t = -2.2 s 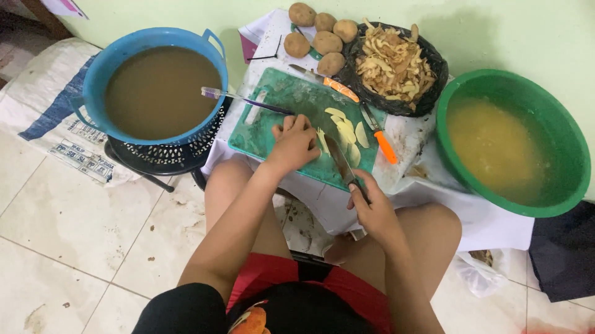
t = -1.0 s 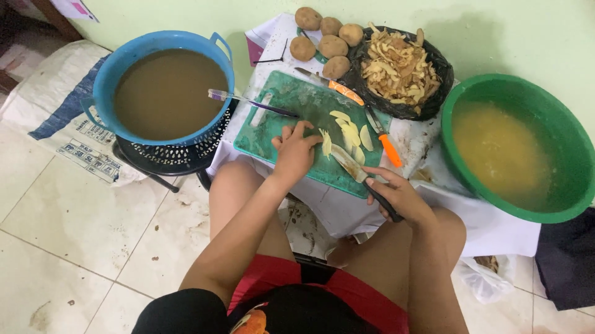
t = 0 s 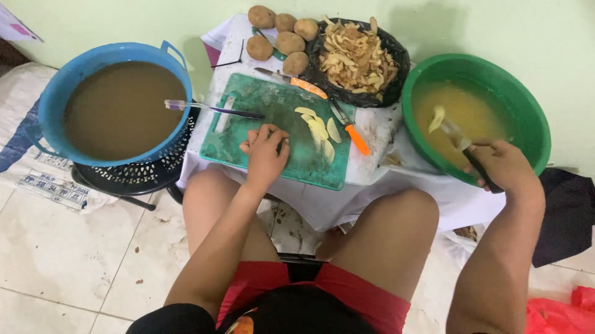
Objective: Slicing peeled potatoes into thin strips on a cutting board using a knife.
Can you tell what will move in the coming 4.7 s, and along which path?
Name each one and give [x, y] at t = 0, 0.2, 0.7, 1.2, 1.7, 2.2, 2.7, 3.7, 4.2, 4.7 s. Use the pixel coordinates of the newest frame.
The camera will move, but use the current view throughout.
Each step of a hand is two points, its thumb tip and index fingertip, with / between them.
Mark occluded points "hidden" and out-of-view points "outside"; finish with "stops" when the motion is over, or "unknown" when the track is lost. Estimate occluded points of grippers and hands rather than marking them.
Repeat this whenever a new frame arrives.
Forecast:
black-handled kitchen knife: [466, 148] [481, 145] [458, 144] [471, 146] [491, 155] [459, 149] [477, 152] [463, 169] [428, 173] [331, 172]
left hand: [285, 144]/[287, 137] [286, 145]/[287, 139] [287, 144]/[288, 138] [287, 144]/[288, 138] [288, 145]/[288, 138] [287, 145]/[287, 139] [288, 145]/[288, 140] [305, 143]/[310, 130] [309, 140]/[311, 138] [293, 136]/[292, 140]
right hand: [473, 148]/[468, 149] [486, 150]/[487, 144] [464, 150]/[460, 144] [481, 152]/[480, 150] [492, 152]/[490, 151] [464, 145]/[456, 142] [488, 168]/[486, 151] [459, 200]/[465, 173] [419, 188]/[428, 161] [339, 188]/[337, 168]

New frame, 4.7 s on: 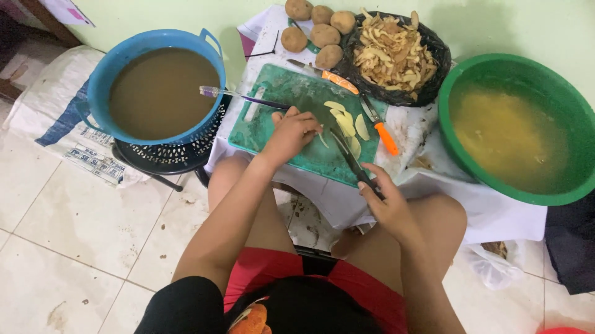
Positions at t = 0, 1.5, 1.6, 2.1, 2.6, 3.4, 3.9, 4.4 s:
black-handled kitchen knife: [355, 168] [333, 169] [335, 175] [330, 159] [339, 179] [329, 156] [342, 180] [353, 166]
right hand: [361, 185]/[362, 165] [340, 193]/[337, 171] [342, 199]/[341, 177] [334, 176]/[334, 155] [348, 197]/[344, 177] [335, 172]/[334, 153] [350, 200]/[346, 180] [362, 171]/[356, 157]

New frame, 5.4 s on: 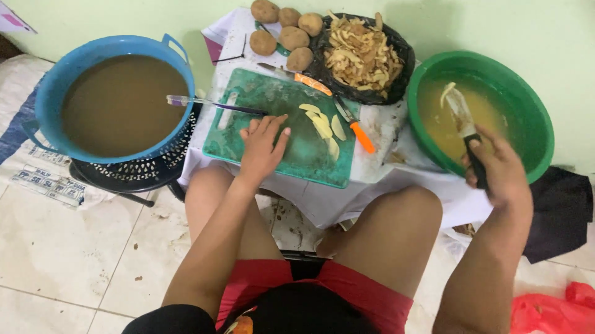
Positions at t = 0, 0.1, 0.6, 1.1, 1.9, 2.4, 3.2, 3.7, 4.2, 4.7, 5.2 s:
black-handled kitchen knife: [469, 135] [468, 131] [472, 130] [459, 136] [363, 163] [339, 168] [343, 173] [336, 174] [345, 171] [346, 172] [341, 178]
peeled potato slice: hidden hidden hidden hidden [319, 122] [304, 122] [309, 123] [311, 123] [312, 124] [296, 121] [305, 145]
left hand: [288, 132]/[285, 116] [288, 132]/[285, 116] [289, 132]/[285, 119] [290, 132]/[289, 127] [314, 122]/[310, 118] [298, 112]/[296, 113] [300, 119]/[296, 121] [303, 120]/[298, 122] [303, 118]/[297, 119] [291, 109]/[292, 108] [304, 128]/[301, 119]
right hand: [476, 143]/[475, 125] [477, 140]/[480, 127] [474, 149]/[480, 132] [459, 152]/[465, 141] [370, 178]/[371, 167] [346, 180]/[347, 170] [351, 187]/[350, 176] [346, 184]/[346, 178] [358, 182]/[356, 178] [358, 184]/[356, 179] [351, 190]/[350, 184]

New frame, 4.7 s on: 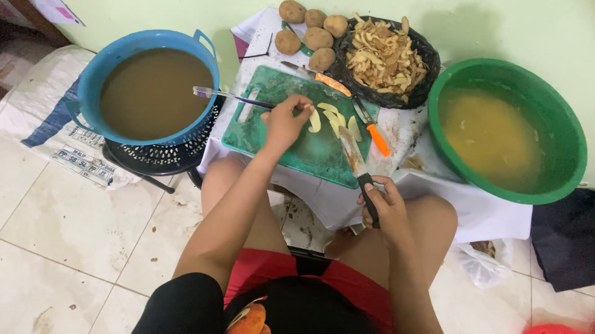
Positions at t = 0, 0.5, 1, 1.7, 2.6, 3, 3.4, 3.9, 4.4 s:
black-handled kitchen knife: [360, 173] [354, 178] [340, 174] [331, 157] [331, 163] [330, 165] [334, 166] [329, 157] [335, 166]
peeled potato slice: [314, 120] [321, 144] stops
left hand: [310, 108]/[312, 107] [322, 127]/[319, 118] [316, 149]/[319, 143] [319, 149]/[321, 143] stops
right hand: [371, 185]/[370, 181] [364, 191]/[363, 186] [345, 190]/[343, 180] [333, 176]/[333, 159] [336, 180]/[334, 162] [335, 184]/[334, 165] [337, 181]/[336, 164] [332, 173]/[331, 157] [338, 184]/[338, 166]

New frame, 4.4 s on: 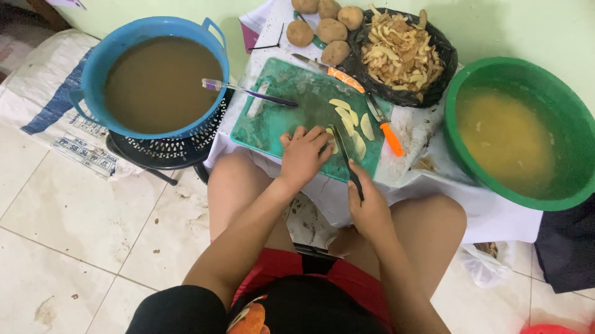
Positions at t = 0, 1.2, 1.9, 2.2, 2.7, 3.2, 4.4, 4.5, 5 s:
black-handled kitchen knife: [348, 164] [351, 179] [339, 156] [347, 174] [344, 160] [340, 157] [341, 160] [339, 155] [346, 166]
right hand: [352, 184]/[351, 164] [356, 201]/[356, 180] [341, 173]/[341, 155] [351, 195]/[349, 177] [347, 177]/[346, 158] [344, 173]/[342, 155] [344, 179]/[343, 161] [343, 174]/[342, 155] [350, 185]/[348, 165]

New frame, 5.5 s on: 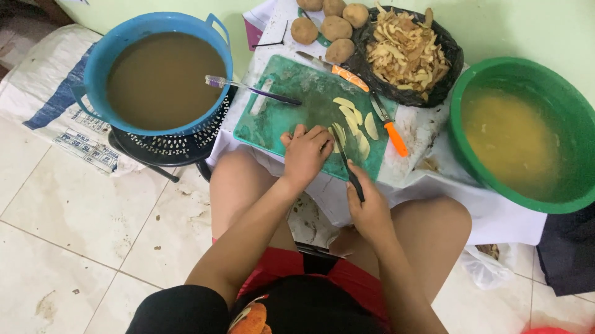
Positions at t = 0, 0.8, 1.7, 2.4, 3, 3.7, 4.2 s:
black-handled kitchen knife: [348, 166] [348, 171] [341, 153] [346, 167] [346, 171] [347, 172] [349, 180]
left hand: [339, 136]/[331, 142] [329, 141]/[328, 139] [336, 136]/[329, 144] [328, 142]/[327, 139] [332, 140]/[329, 140] [330, 146]/[328, 144] [330, 145]/[328, 145]
right hand: [350, 184]/[350, 164] [349, 190]/[348, 170] [343, 172]/[342, 153] [348, 184]/[348, 164] [350, 187]/[348, 167] [349, 191]/[349, 170] [353, 201]/[351, 179]

